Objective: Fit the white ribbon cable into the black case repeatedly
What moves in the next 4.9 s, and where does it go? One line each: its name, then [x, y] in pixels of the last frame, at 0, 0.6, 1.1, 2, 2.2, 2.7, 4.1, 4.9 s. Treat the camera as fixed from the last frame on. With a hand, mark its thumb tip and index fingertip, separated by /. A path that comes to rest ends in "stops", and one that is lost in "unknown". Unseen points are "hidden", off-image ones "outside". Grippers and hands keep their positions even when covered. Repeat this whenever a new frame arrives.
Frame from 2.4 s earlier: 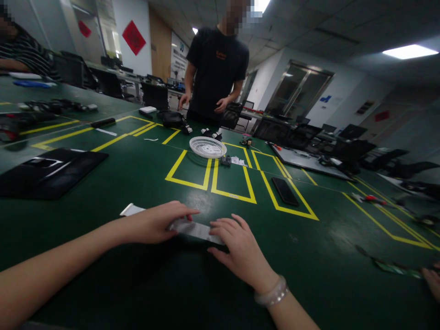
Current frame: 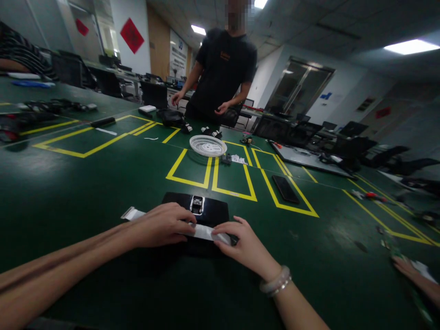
white ribbon cable: [192, 230] [193, 234] [185, 233] [115, 167] [89, 164] [81, 167] [187, 207] [223, 178]
black case: [195, 221] [195, 221] [195, 222] [105, 163] [65, 164] [50, 170] [52, 172] [99, 168]
left hand: [183, 236]/[196, 232] [186, 243]/[192, 239] [186, 256]/[204, 217] [128, 170]/[114, 159] [107, 166]/[83, 157] [104, 168]/[76, 164] [151, 181]/[144, 165] [126, 174]/[114, 160]
right hand: [217, 244]/[212, 236] [213, 247]/[207, 241] [216, 240]/[211, 234] [217, 241]/[212, 235] [217, 242]/[213, 236] [218, 240]/[214, 236] [223, 231]/[220, 227] [245, 204]/[244, 199]

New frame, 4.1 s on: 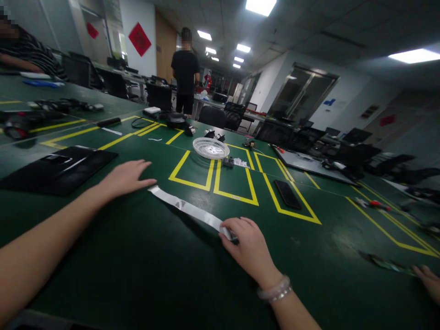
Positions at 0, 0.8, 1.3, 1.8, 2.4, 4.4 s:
white ribbon cable: [189, 209] [225, 181] [228, 177] [194, 237] [195, 239] [88, 162]
black case: [59, 170] [104, 167] [194, 226] [199, 229] [199, 229] [59, 168]
left hand: [154, 181]/[147, 165] [130, 174]/[118, 160] [185, 255]/[203, 228] [186, 242]/[195, 240] [188, 252]/[197, 243] [105, 167]/[80, 163]
right hand: [224, 235]/[221, 230] [247, 207]/[246, 203] [245, 209]/[243, 200] [220, 254]/[210, 246] [215, 256]/[206, 250] [220, 244]/[219, 241]

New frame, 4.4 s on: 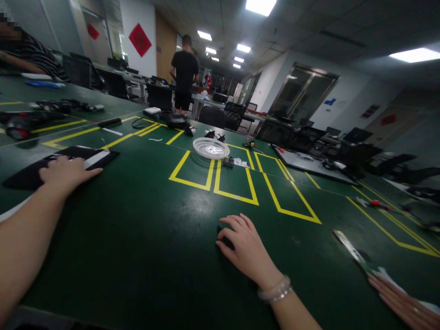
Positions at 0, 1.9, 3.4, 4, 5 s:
white ribbon cable: [89, 162] [232, 187] [197, 243] stops
black case: [60, 168] [64, 166] [205, 231] stops
left hand: [107, 166]/[82, 163] [108, 169]/[83, 176] [190, 247]/[195, 247] stops
right hand: [221, 243]/[219, 241] [248, 207]/[246, 202] [219, 259]/[207, 251] [213, 260]/[208, 253] [215, 254]/[209, 256]

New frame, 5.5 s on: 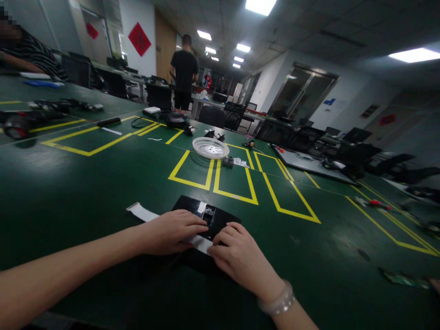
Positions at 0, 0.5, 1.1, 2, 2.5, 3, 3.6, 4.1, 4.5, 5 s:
white ribbon cable: [194, 241] [193, 241] [186, 228] [81, 161] [83, 160] [138, 174] [185, 216] [249, 191] [256, 197] [252, 203]
black case: [205, 231] [205, 232] [198, 222] [63, 162] [64, 165] [64, 165] [64, 165] [114, 186] [153, 203] [201, 223]
left hand: [189, 245]/[208, 231] [189, 258]/[210, 230] [185, 256]/[204, 222] [101, 163]/[76, 157] [101, 163]/[75, 162] [140, 177]/[141, 164] [169, 205]/[175, 180] unknown
right hand: [214, 253]/[209, 256] [215, 253]/[209, 256] [219, 246]/[215, 248] [220, 244]/[214, 236] [220, 244]/[213, 236] [220, 244]/[214, 235] [223, 234]/[222, 226] [253, 207]/[252, 204] [255, 205]/[255, 205] [253, 208]/[254, 203]

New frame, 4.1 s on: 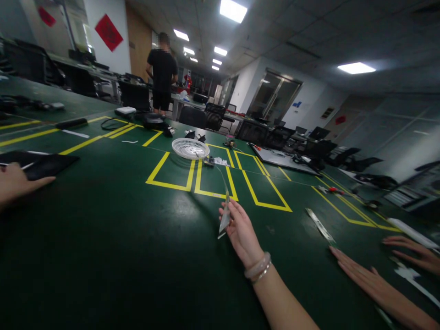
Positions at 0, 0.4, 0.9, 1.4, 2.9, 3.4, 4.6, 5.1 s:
white ribbon cable: [225, 188] [233, 193] [230, 199] [187, 191] [175, 235] [175, 236] [78, 170] [44, 171]
black case: [73, 195] [123, 209] [177, 225] [178, 225] [179, 223] [179, 223] [53, 170] [12, 174]
right hand: [229, 203]/[229, 200] [232, 201]/[232, 201] [230, 204]/[232, 199] [206, 223]/[201, 213] [197, 243]/[191, 243] [197, 242]/[192, 243] [202, 237]/[198, 236] [201, 238]/[196, 233]

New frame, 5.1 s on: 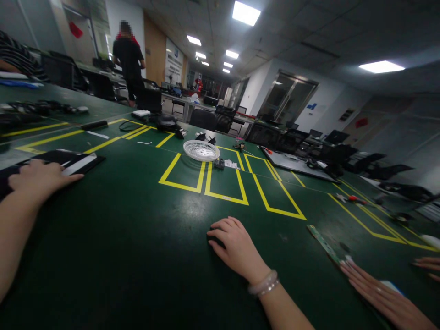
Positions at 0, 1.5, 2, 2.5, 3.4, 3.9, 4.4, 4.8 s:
white ribbon cable: [71, 169] [164, 241] [237, 187] [245, 206] [226, 185] [188, 240] stops
black case: [47, 171] [33, 173] [69, 170] [89, 169] [192, 229] stops
left hand: [89, 172]/[59, 169] [165, 243]/[183, 237] unknown
right hand: [212, 241]/[207, 236] [205, 248]/[194, 232] [244, 204]/[242, 200] [246, 207]/[242, 207] [223, 219]/[224, 207] [208, 251]/[202, 247] [205, 251]/[199, 250] [202, 252]/[198, 251]

